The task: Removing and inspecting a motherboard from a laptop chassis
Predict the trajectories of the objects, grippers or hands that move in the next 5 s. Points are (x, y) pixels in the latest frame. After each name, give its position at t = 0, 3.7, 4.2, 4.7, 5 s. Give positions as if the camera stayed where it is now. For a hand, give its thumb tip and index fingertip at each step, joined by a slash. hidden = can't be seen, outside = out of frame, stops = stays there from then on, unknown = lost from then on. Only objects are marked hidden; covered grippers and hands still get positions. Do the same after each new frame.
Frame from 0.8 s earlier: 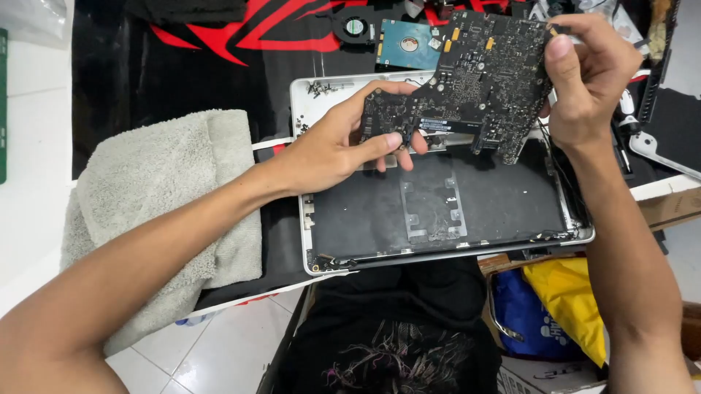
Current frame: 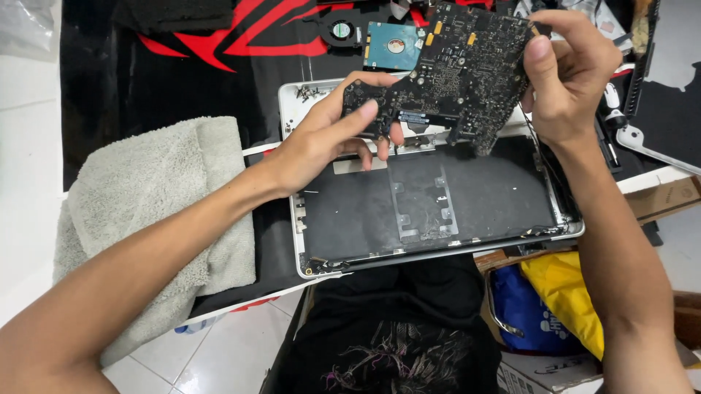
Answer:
black laptop motherboard: (462, 79) (449, 131) (449, 131) (440, 129) (435, 130)
left hand: (375, 110)/(396, 85) (392, 141)/(386, 113) (388, 161)/(385, 107) (389, 136)/(386, 102) (383, 122)/(383, 100)
right hand: (536, 38)/(525, 29) (475, 50)/(497, 69) (469, 44)/(485, 59) unknown

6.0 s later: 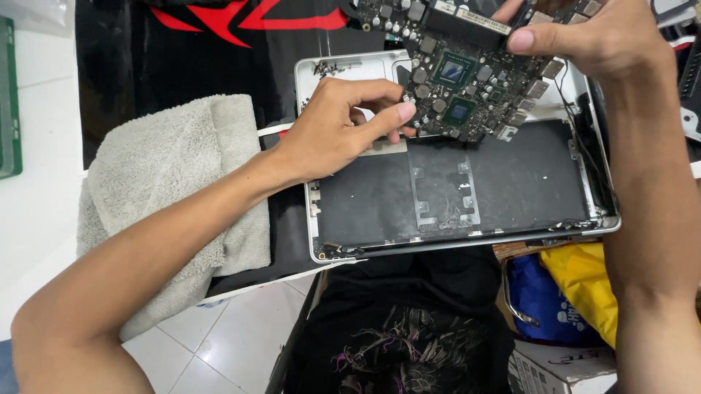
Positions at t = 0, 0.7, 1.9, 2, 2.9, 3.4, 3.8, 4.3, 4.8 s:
black laptop motherboard: (456, 66) (452, 77) (468, 43) (466, 46) (475, 105) (470, 114) (468, 131) (468, 132) (423, 40)
left hand: (412, 107)/(399, 133) (398, 84)/(406, 87) (409, 110)/(389, 121) (411, 114)/(398, 124) (416, 120)/(423, 122) (417, 140)/(417, 133) (424, 147)/(428, 128) (437, 153)/(428, 138) (398, 79)/(381, 71)

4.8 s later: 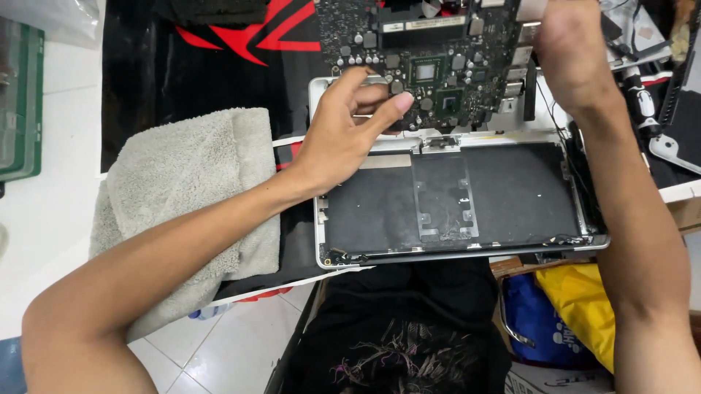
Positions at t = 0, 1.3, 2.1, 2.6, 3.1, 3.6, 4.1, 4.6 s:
black laptop motherboard: (429, 66) (447, 77) (446, 79) (444, 80) (446, 80) (457, 82) (459, 98) (462, 97)
left hand: (406, 100)/(390, 92) (418, 128)/(406, 91) (415, 129)/(401, 111) (413, 112)/(404, 111) (414, 110)/(414, 110) (396, 84)/(399, 87) (408, 107)/(374, 139) (404, 108)/(395, 130)
right hand: (566, 18)/(525, 45) (530, 26)/(554, 71) (531, 26)/(558, 72) (530, 27)/(554, 73) (530, 23)/(569, 65) (543, 12)/(583, 55) (531, 22)/(577, 61) (531, 18)/(576, 56)

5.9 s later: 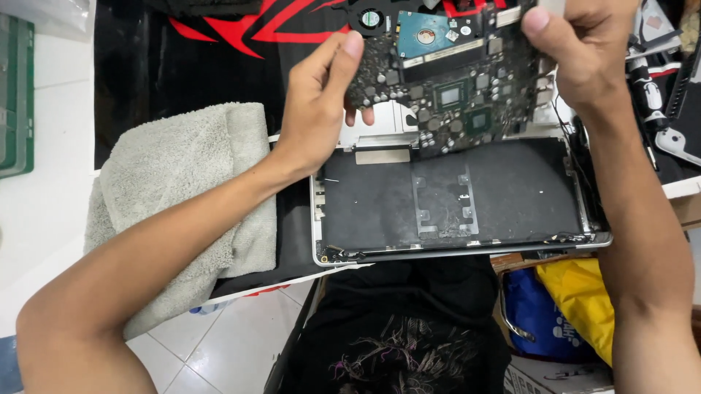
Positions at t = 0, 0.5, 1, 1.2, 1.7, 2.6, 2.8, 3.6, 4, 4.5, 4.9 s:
black laptop motherboard: (451, 90) (440, 98) (443, 41) (431, 16) (470, 16) (454, 77) (453, 78) (442, 87) (442, 95) (451, 106) (451, 111)
left hand: (355, 44)/(362, 76) (343, 34)/(342, 79) (338, 34)/(351, 49) (346, 40)/(353, 31) (402, 94)/(393, 71) (412, 112)/(405, 104) (412, 112)/(405, 105) (411, 107)/(402, 87) (411, 114)/(411, 90) (408, 98)/(406, 88) (396, 79)/(400, 91)
right hand: (531, 13)/(575, 54) outside/(580, 38) outside/(567, 18) outside/(514, 36) outside/(544, 10) (520, 56)/(522, 48) (518, 58)/(524, 49) (502, 73)/(506, 76) (514, 32)/(562, 55) (510, 41)/(570, 55) (505, 49)/(567, 62)

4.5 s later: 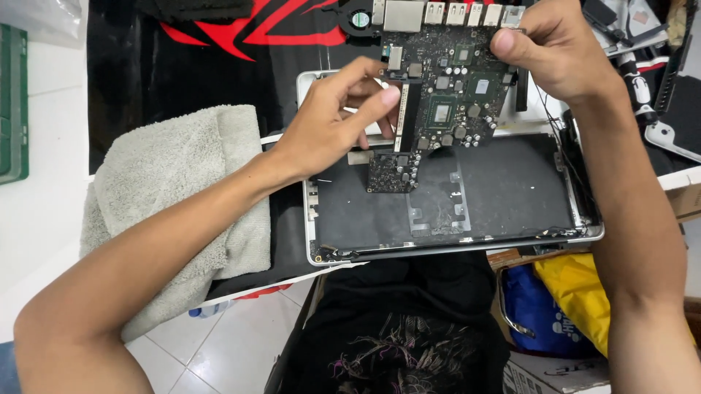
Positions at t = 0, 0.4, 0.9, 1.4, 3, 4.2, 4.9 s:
black laptop motherboard: (439, 104) (439, 109) (434, 117) (432, 118) (486, 55) (452, 47) (436, 111)
left hand: (396, 97)/(394, 87) (382, 78)/(388, 90) (389, 83)/(382, 91) (384, 79)/(380, 90) (408, 150)/(406, 116) (357, 63)/(364, 77) (372, 73)/(371, 93)
right hand: (496, 39)/(555, 51) (491, 46)/(553, 58) (480, 59)/(546, 65) (477, 60)/(541, 69) unknown

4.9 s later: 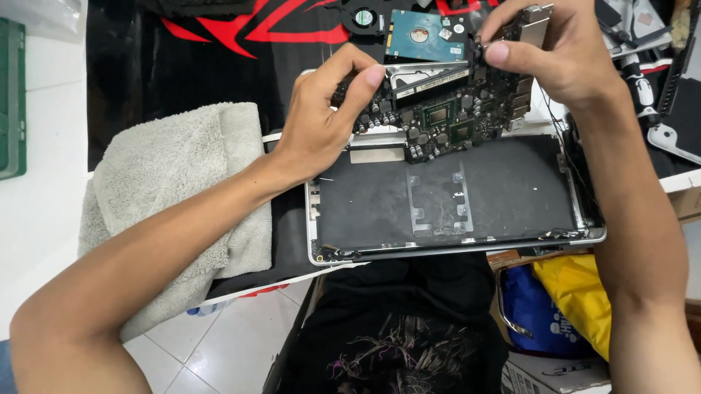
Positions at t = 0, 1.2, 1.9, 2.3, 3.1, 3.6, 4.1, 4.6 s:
black laptop motherboard: (439, 109) (444, 120) (444, 118) (424, 126) (371, 124) (439, 94) (454, 98) (478, 164)
left hand: (376, 70)/(374, 91) (383, 78)/(397, 73) (380, 83)/(385, 79) (357, 90)/(363, 88) (299, 106)/(302, 98) (389, 59)/(395, 54) (394, 57)/(397, 53) (431, 126)/(440, 120)
right hand: (484, 49)/(486, 41) (478, 60)/(482, 52) (476, 58)/(482, 56) (446, 65)/(451, 65) (400, 71)/(400, 61) (480, 38)/(484, 36) (501, 31)/(503, 30) (534, 130)/(533, 125)

